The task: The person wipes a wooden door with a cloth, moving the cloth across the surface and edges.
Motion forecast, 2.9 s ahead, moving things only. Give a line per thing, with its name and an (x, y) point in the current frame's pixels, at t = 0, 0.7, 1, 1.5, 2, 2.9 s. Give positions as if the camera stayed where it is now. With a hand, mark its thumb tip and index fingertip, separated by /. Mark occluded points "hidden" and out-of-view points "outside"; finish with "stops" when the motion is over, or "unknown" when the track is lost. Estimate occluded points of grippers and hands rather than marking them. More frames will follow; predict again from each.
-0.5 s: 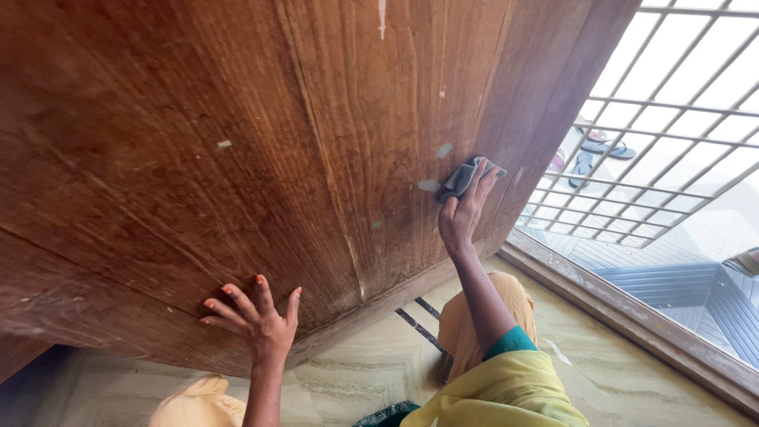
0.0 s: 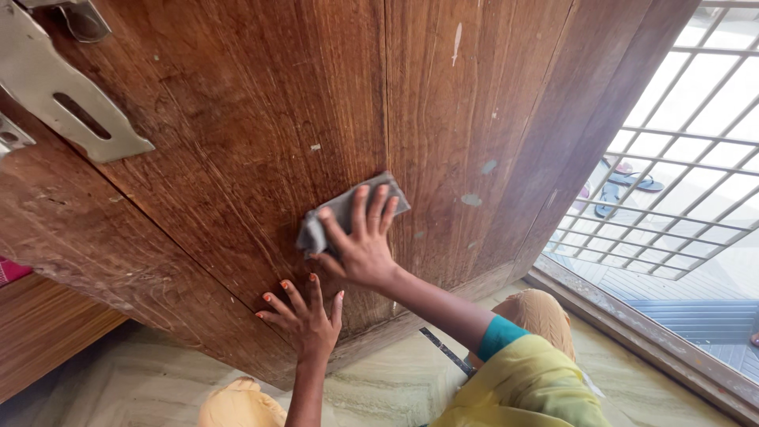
grey cleaning cloth: (353, 213) (555, 120) (499, 168) (257, 152) (550, 55) (400, 223)
right hand: (313, 255)/(321, 204) (536, 122)/(584, 112) (479, 169)/(527, 163) (256, 225)/(214, 181) (562, 41)/(595, 13) (371, 243)/(411, 212)

